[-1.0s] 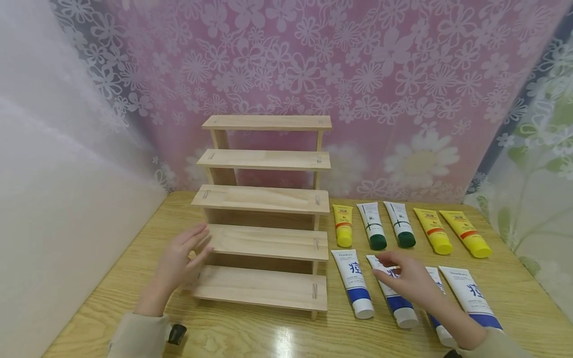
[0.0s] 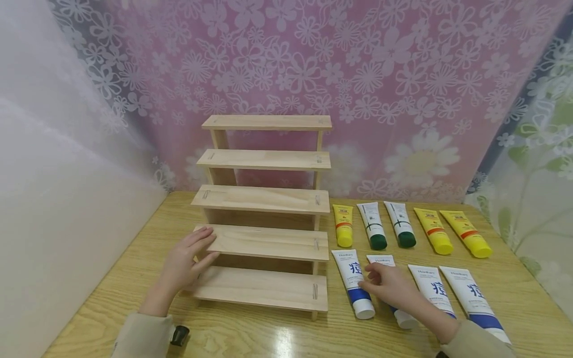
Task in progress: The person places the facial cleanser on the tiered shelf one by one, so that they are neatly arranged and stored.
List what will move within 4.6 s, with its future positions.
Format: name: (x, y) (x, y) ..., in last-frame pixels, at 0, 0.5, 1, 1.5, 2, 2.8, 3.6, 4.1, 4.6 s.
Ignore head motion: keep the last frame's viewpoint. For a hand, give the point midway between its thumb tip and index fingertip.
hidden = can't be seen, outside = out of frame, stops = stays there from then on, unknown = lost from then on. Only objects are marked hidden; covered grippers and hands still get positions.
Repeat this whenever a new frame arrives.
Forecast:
white and blue facial cleanser tube: (354, 282) (353, 283) (352, 282) (352, 282) (353, 263) (359, 224) (345, 191) (327, 153) (310, 117)
right hand: (365, 276) (361, 276) (357, 274) (356, 273) (360, 256) (370, 221) (356, 190) (337, 153) (317, 120)

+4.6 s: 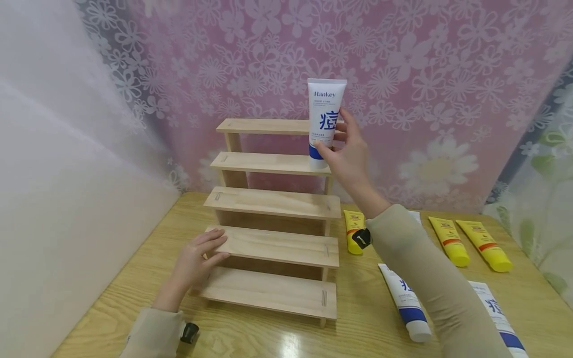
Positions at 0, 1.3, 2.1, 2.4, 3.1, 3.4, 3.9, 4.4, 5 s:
white and blue facial cleanser tube: (323, 122) (297, 92) (295, 90) (292, 89) stops
right hand: (331, 125) (306, 93) (305, 94) (301, 94) (299, 93) (300, 96) (308, 111) (318, 141) (340, 190)

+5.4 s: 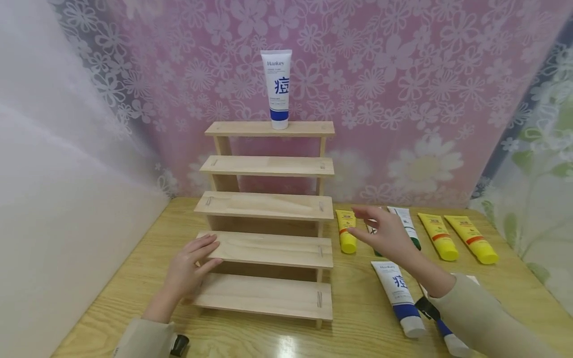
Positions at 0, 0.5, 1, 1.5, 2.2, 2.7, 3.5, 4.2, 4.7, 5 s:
white and blue facial cleanser tube: (399, 297) (399, 297) (399, 297) (399, 297) (399, 297) (397, 297) (397, 297) (393, 278) (381, 257) (369, 239)
right hand: (354, 219) (375, 245) (389, 262) (401, 278) (405, 287) (403, 288) (403, 287) (402, 269) (391, 250) (381, 237)

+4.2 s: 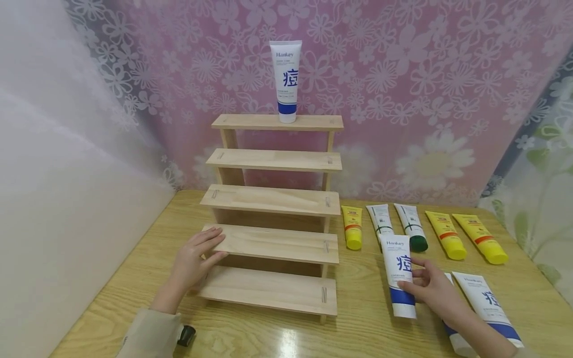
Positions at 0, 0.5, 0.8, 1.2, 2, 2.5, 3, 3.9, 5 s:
white and blue facial cleanser tube: (399, 275) (388, 254) (377, 237) (365, 215) (326, 173) (304, 148) (284, 133) (271, 127) (255, 125)
right hand: (408, 267) (397, 247) (388, 234) (375, 214) (337, 175) (313, 150) (293, 135) (280, 132) (266, 136)

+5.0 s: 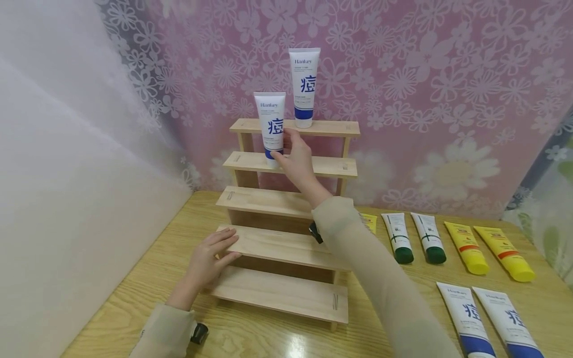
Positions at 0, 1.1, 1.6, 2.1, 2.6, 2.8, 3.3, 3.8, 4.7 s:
right hand: (282, 141) (283, 141) (300, 148) (320, 171) (345, 198) (359, 207) (394, 229) (420, 252) (456, 290)

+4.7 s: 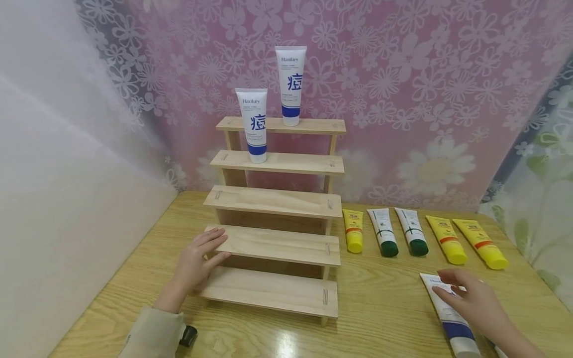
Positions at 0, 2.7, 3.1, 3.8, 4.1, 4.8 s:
white and blue facial cleanser tube: (449, 314) (445, 311) (438, 298) (412, 269) (401, 253) (380, 210)
right hand: (438, 279) (449, 297) (444, 284) (419, 256) (409, 241) (386, 204)

